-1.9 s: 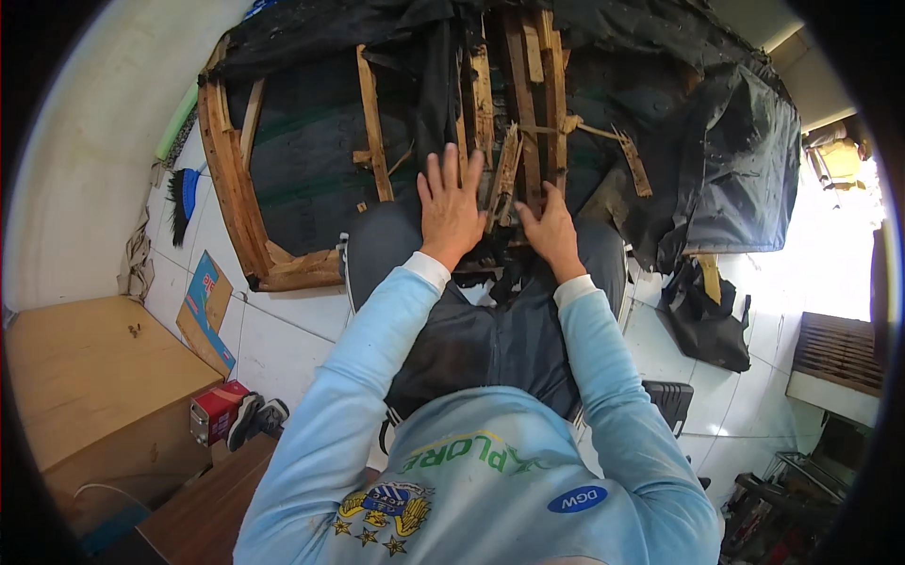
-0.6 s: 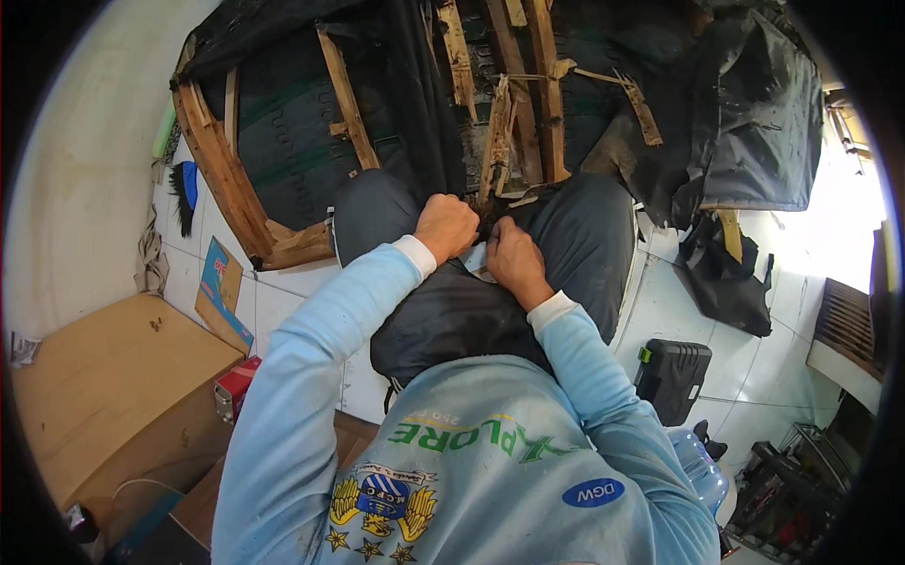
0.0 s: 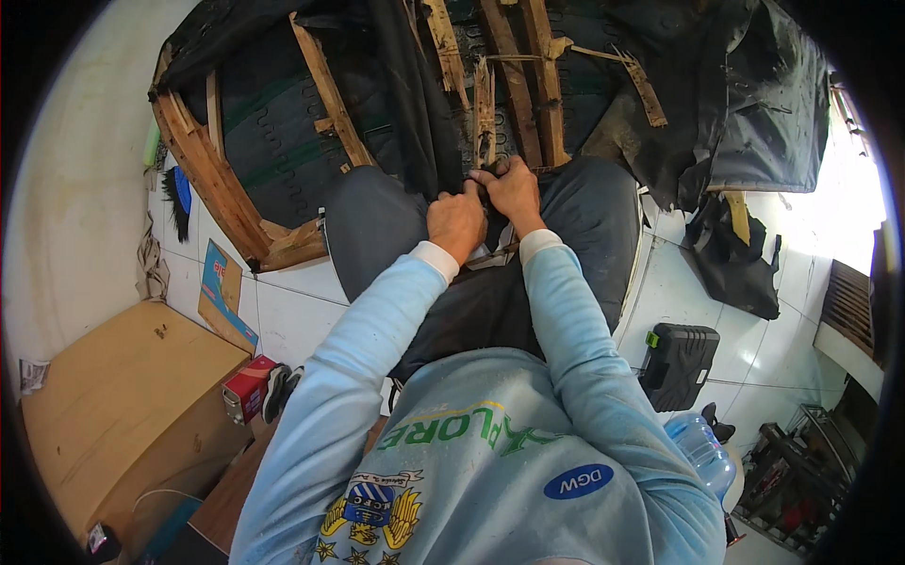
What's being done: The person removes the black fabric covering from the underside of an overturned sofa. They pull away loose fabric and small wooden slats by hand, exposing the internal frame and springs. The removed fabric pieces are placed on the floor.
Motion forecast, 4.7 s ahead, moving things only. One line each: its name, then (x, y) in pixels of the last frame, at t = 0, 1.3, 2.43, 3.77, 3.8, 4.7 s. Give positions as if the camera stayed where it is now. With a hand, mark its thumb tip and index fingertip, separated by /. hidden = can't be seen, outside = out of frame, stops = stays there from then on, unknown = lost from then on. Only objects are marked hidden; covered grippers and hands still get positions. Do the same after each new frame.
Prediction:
torn black fabric strip: (417, 113) (259, 99) (237, 25) (272, 143) (272, 143) (817, 165)
left hand: (474, 215)/(465, 209) (264, 119)/(276, 125) outside (383, 27)/(387, 53) (403, 54)/(402, 83) (412, 20)/(370, 27)
right hand: (474, 174)/(502, 174) (313, 39)/(283, 73) (599, 164)/(607, 164) (605, 165)/(613, 167) (595, 166)/(606, 161) unknown

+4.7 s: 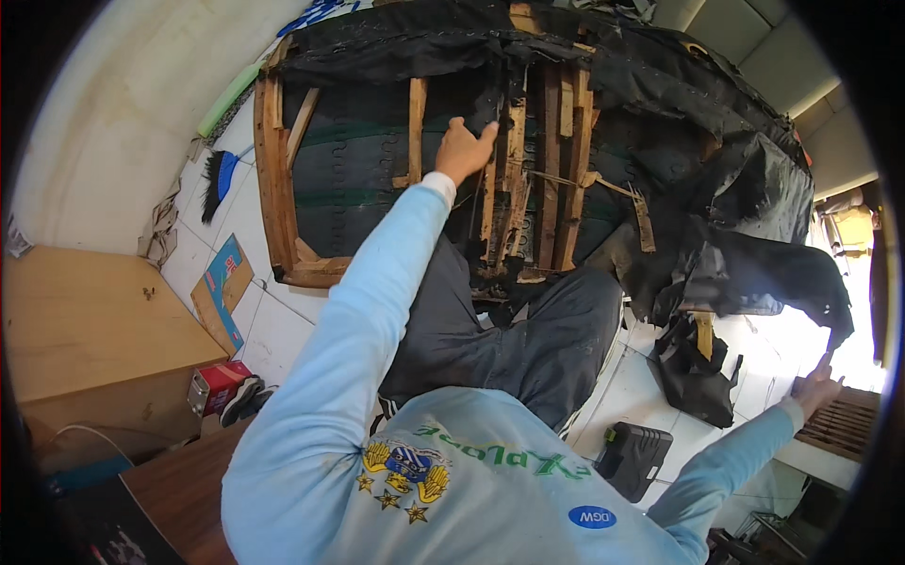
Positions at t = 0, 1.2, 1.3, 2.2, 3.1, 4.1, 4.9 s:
torn black fabric strip: (764, 275) (705, 338) stops
large black fabric sheet: (735, 198) (735, 198) (735, 198) (735, 198) (735, 198) (713, 230) (702, 236)
left hand: (486, 127)/(449, 118) (441, 70)/(417, 86) (454, 90)/(430, 102) outside (468, 261)/(451, 257) (508, 358)/(496, 365) (499, 261)/(517, 245)
right hand: (830, 360)/(829, 349) (586, 297)/(595, 290) (588, 300)/(596, 293) (575, 292)/(587, 283) (499, 244)/(516, 238) (685, 193)/(692, 206) (499, 275)/(506, 270)

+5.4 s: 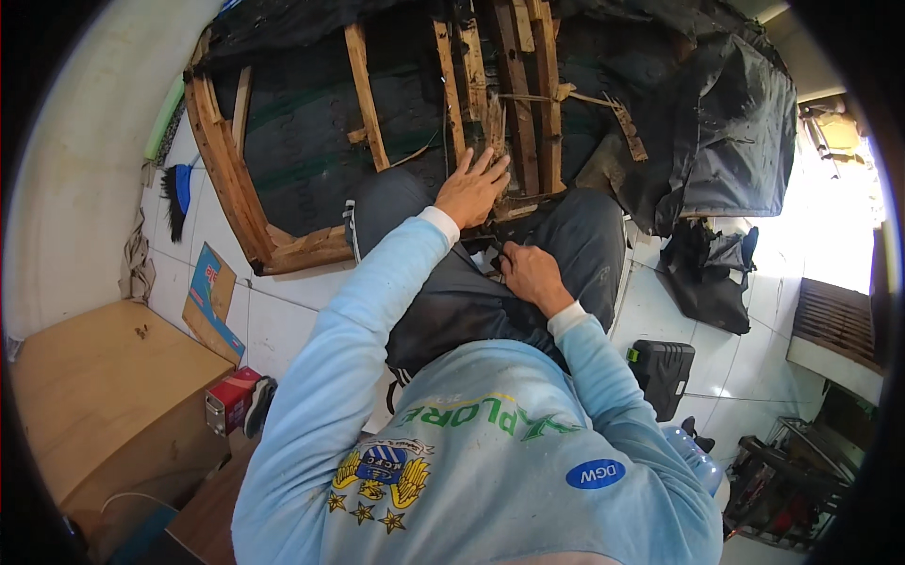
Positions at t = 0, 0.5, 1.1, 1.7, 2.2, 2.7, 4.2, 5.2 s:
large black fabric sheet: (714, 138) (714, 138) (714, 138) (714, 138) (695, 138) (743, 166) (751, 122) (745, 142)
short broken wooden slat: (628, 130) (628, 130) (628, 130) (628, 130) (628, 130) (677, 142) (608, 168) (608, 168)
wood splinter with black fabric scrap: hidden (509, 231) (515, 267) (533, 263) stops
left hand: (485, 194)/(510, 172) (503, 176)/(436, 151) (501, 194)/(445, 181) (504, 194)/(448, 183) (513, 183)/(455, 184) (491, 167)/(456, 185) (529, 181)/(508, 165) (558, 207)/(532, 176)
right hand: (504, 256)/(511, 253) (501, 223)/(510, 214) (522, 251)/(531, 244) (519, 221)/(529, 215) (534, 222)/(535, 218) (763, 250)/(765, 250) (671, 120)/(675, 104) (748, 176)/(733, 168)

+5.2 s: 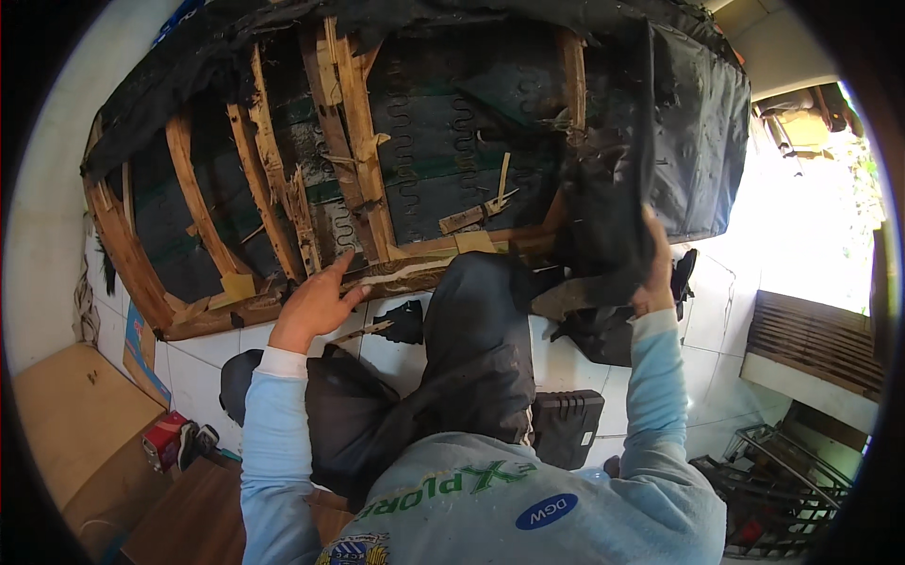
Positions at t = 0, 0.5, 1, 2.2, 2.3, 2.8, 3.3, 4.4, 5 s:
large black fabric sheet: (643, 169) (664, 239) (619, 121) (688, 164) (709, 185) (711, 164) (722, 162) (746, 175) (735, 189)
left hand: (366, 290)/(348, 251) (375, 291)/(360, 250) (379, 271)/(364, 241) (471, 462)/(459, 454) (507, 447)/(495, 439) (603, 82)/(582, 61) (666, 25)/(644, 8) (649, 20)/(625, 18) (649, 21)/(626, 18)
right hand: (646, 217)/(625, 207) (772, 246)/(798, 242) (542, 158)/(546, 104) (716, 114)/(710, 111) (788, 180)/(785, 182) (731, 119)/(744, 122) (708, 85)/(705, 92) (733, 90)/(734, 108) (723, 161)/(721, 161)

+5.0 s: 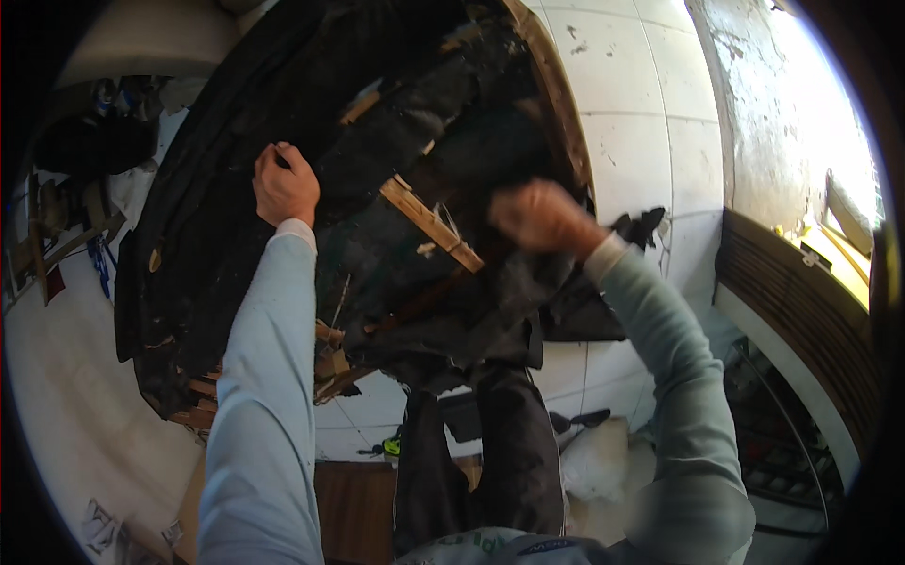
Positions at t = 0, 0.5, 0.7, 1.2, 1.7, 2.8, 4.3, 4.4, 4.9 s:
large black fabric sheet: (495, 304) (501, 306) (520, 312) (511, 308) (500, 305) (457, 336) (406, 406) (405, 397) (440, 375)
left hand: (286, 140)/(278, 143) (279, 139)/(280, 140) (273, 144)/(277, 144) (273, 140)/(279, 140) (268, 144)/(277, 143) (275, 141)/(282, 141) (295, 125)/(293, 134) stops
right hand: (511, 220)/(516, 210) (576, 211)/(587, 213) (591, 313)/(593, 320) (591, 248)/(626, 241) (577, 214)/(591, 213) (508, 288)/(531, 290) (378, 457)/(385, 453) (380, 467)/(385, 465) (433, 416)/(452, 390)

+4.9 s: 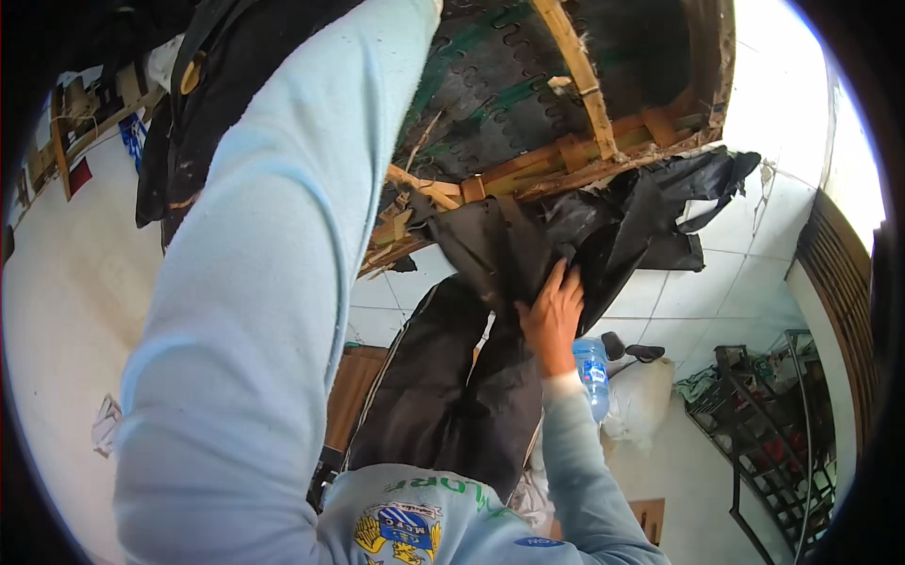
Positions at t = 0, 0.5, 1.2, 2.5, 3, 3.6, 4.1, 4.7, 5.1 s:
large black fabric sheet: (537, 247) (508, 241) (501, 251) (503, 258) (476, 260) (517, 248) (546, 285) (598, 256) (598, 256)
left hand: outside outside outside (482, 130)/(459, 132) (465, 132)/(433, 140) (481, 114)/(463, 126) (430, 108)/(457, 123) (483, 339)/(470, 327) (510, 354)/(492, 340)
right hand: (519, 298)/(548, 269) (431, 250)/(440, 237) (453, 271)/(466, 280) (511, 247)/(528, 213) (495, 276)/(501, 267) (512, 285)/(550, 231) (642, 367)/(642, 369) (645, 273)/(649, 255) (436, 240)/(436, 218)

